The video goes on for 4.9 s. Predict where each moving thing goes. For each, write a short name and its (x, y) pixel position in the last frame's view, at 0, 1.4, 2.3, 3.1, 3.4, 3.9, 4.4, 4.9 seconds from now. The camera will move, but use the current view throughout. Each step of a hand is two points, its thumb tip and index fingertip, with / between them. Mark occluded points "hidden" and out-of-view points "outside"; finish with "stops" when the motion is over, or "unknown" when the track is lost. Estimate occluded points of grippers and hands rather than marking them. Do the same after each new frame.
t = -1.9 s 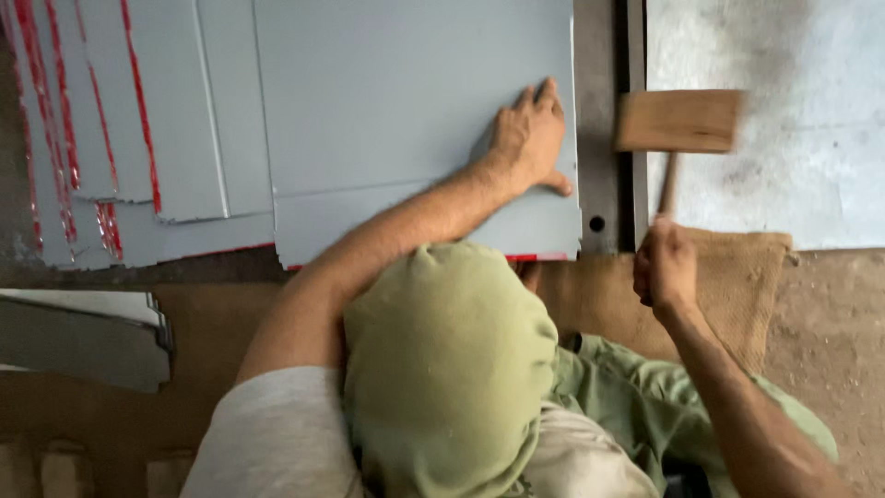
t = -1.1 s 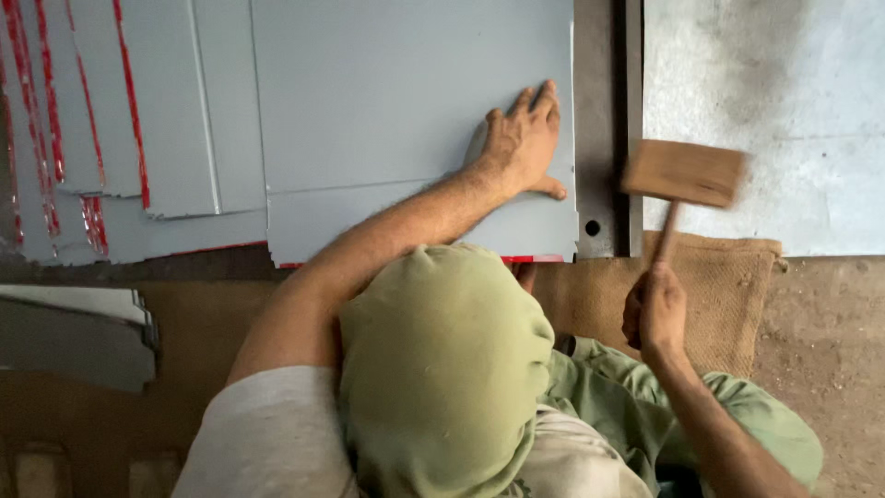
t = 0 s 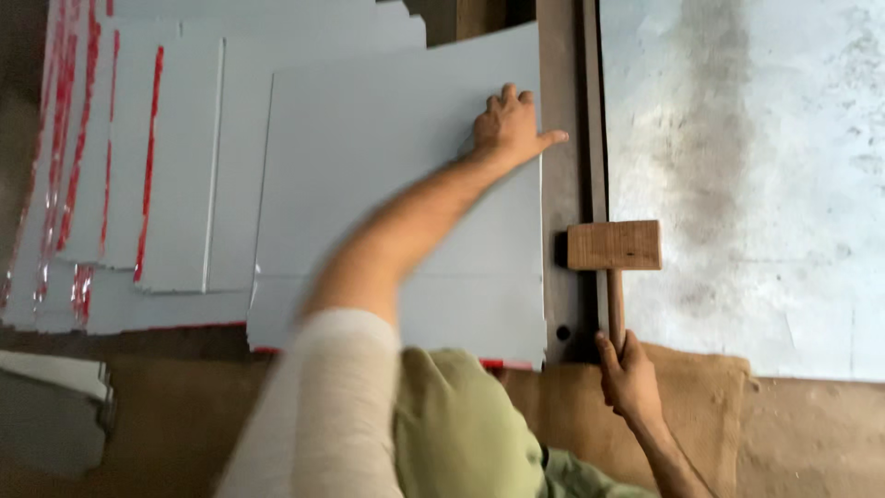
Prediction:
wooden mallet: (614, 256) (633, 2) (657, 39) (574, 121) (587, 159) (614, 121) (701, 122) (683, 203)
left hand: (554, 146)/(524, 112) (522, 143)/(516, 119) (517, 141)/(513, 118) (515, 192)/(506, 115) (514, 195)/(510, 110) (516, 195)/(511, 107) (518, 193)/(511, 106) (518, 194)/(523, 101)
right hand: (601, 333)/(608, 350) (601, 102)/(611, 120) (592, 114)/(590, 136) (604, 209)/(618, 217) (601, 244)/(611, 255) (603, 210)/(600, 226) (621, 205)/(606, 224) (620, 282)/(605, 303)

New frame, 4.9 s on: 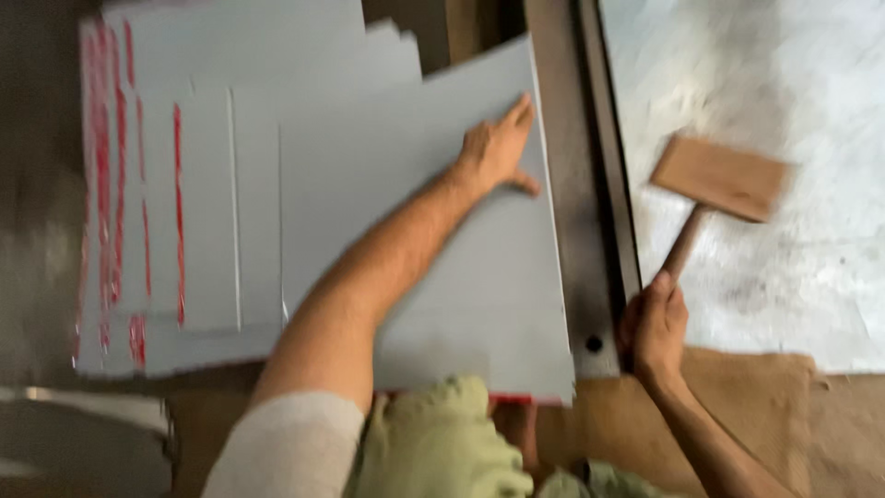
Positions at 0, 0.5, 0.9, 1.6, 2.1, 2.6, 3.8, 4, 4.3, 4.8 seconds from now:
wooden mallet: (715, 190) (686, 119) (673, 84) (639, 31) (571, 30) (654, 85) (673, 157) (676, 144) (733, 126) (795, 313)
left hand: (532, 197)/(527, 101) (533, 204)/(526, 104) (532, 202)/(526, 102) (532, 203)/(524, 101) (533, 202)/(514, 109) (533, 199)/(518, 112) (542, 189)/(531, 107) (537, 188)/(525, 108) (537, 186)/(526, 107) (450, 348)/(441, 341)
right hand: (651, 282)/(637, 304) (656, 217)/(635, 252) (629, 178)/(615, 198) (616, 111)/(608, 142) (604, 98)/(612, 118) (620, 180)/(616, 201) (642, 259)/(647, 273) (633, 232)/(639, 258) (661, 246)/(664, 262) (802, 370)/(820, 347)

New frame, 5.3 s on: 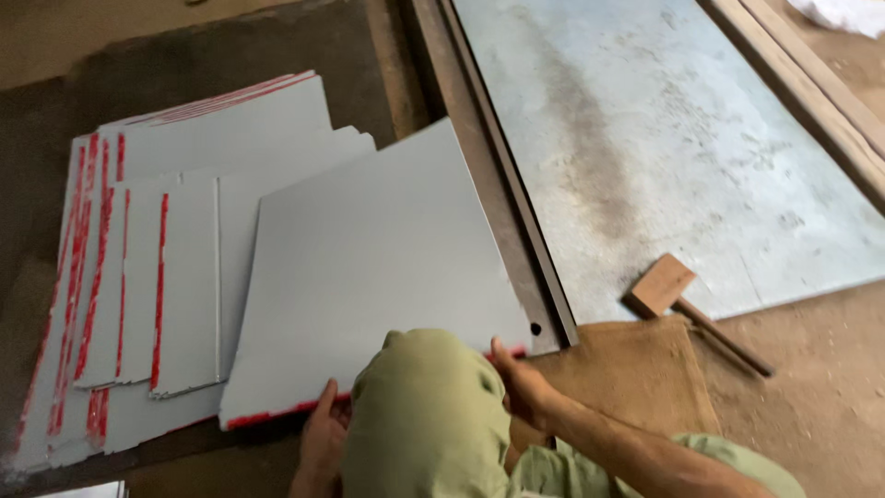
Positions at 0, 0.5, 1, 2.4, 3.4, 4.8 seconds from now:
gray metal sheet with red edge: (376, 270) (460, 217) (631, 185) (470, 108) stops
gray metal sheet with red edge: (241, 263) (241, 263) (241, 263) (283, 249) (395, 241) (362, 224)
left hand: (332, 384)/(353, 393) (412, 308)/(428, 312) (597, 277)/(599, 282) (367, 313)/(361, 296) (342, 335)/(304, 310) (488, 260)/(499, 236)
right hand: (499, 343)/(476, 370) (562, 288)/(558, 313) (621, 270)/(641, 270) (444, 303)/(443, 302) (540, 301)/(544, 296) (572, 328)/(570, 306)

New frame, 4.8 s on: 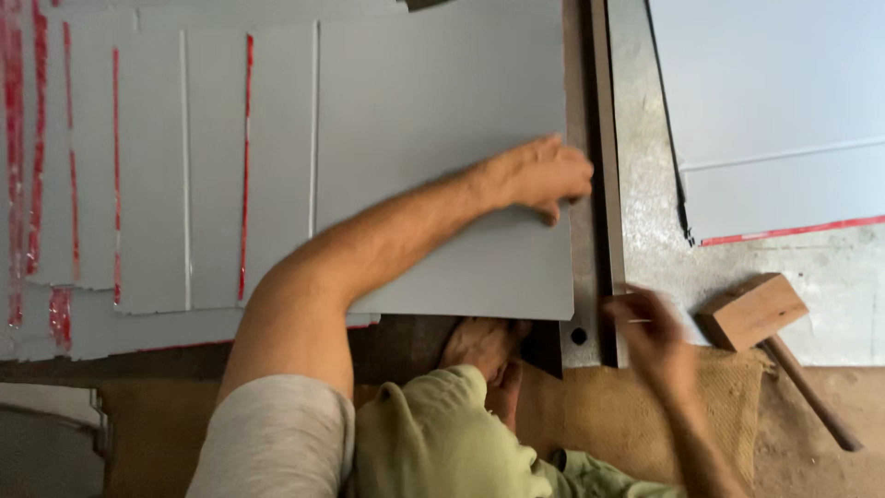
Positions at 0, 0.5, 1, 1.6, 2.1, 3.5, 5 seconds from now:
wooden mallet: (759, 324) (769, 307) (626, 315) (734, 302) (621, 291) (630, 41) outside
gray metal sheet with red edge: (412, 155) (401, 156) (401, 161) (404, 161) (401, 154) (379, 169) (399, 160)
left hand: (556, 226)/(578, 197) (552, 213)/(553, 197) (555, 213)/(554, 198) (550, 210)/(553, 196) (544, 211)/(547, 195) (544, 203)/(546, 182) (546, 204)/(543, 181)
right hand: (630, 323)/(635, 296) (789, 413)/(804, 416) (631, 414)/(630, 417) (671, 388)/(675, 398) (634, 386)/(650, 399) (616, 131)/(617, 121) (602, 40)/(624, 50)

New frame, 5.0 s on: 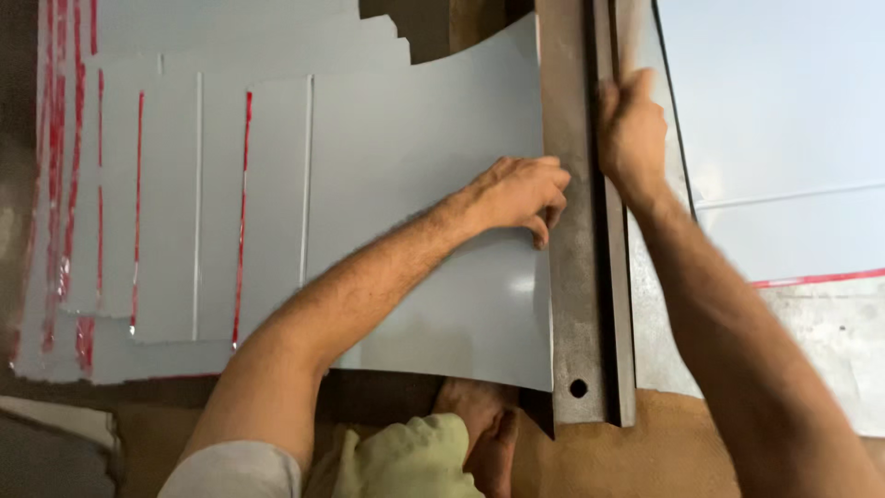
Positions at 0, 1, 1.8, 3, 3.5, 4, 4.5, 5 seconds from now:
wooden mallet: (632, 17) (584, 35) (611, 139) (823, 276) (703, 240) (677, 317) (657, 367) (637, 304)
left hand: (547, 248)/(544, 225) (530, 247)/(521, 144) (532, 249)/(521, 147) (531, 246)/(528, 139) (529, 245)/(539, 140) (538, 249)/(557, 192) (546, 247)/(570, 181) (544, 249)/(547, 144)
right hand: (604, 85)/(629, 93) (608, 128)/(632, 135) (633, 261)/(660, 270) (680, 362)/(668, 371) (649, 335)/(644, 344) (653, 407)/(646, 406) (655, 461)/(642, 489) (642, 389)/(632, 420)

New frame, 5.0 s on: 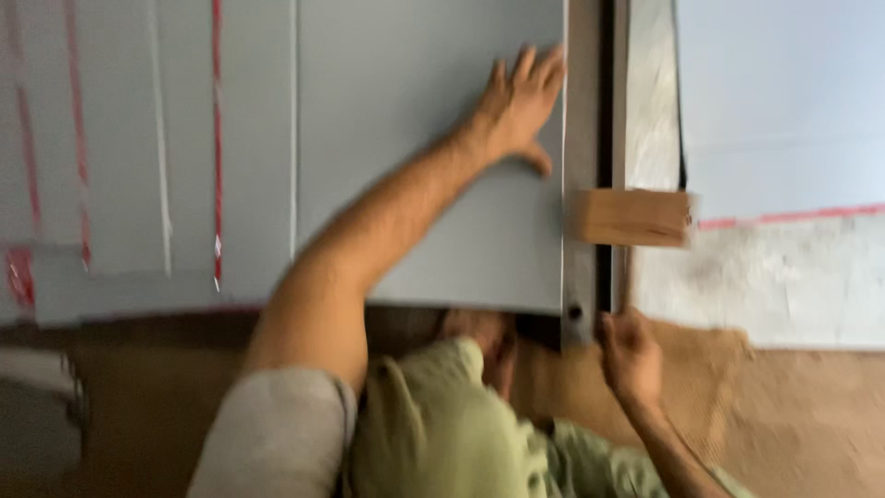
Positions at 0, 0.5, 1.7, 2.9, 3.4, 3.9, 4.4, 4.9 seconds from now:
wooden mallet: (632, 230) (759, 131) (763, 38) (727, 14) outside outside (620, 22) (721, 41)
gray metal sheet with red edge: (391, 131) (391, 139) (389, 143) (389, 152) (398, 150) (397, 147) stops
left hand: (543, 176)/(558, 60) (542, 185)/(547, 70) (565, 80)/(540, 5) (537, 61)/outside (545, 66)/outside (542, 58)/outside (540, 103)/(533, 12) (542, 107)/(543, 32)
right hand: (633, 309)/(619, 338) (653, 219)/(641, 237) (713, 95)/(683, 106) (682, 41)/(659, 68) (632, 51)/(612, 80) (627, 66)/(612, 99) (614, 96)/(624, 112) (622, 124)/(629, 131)

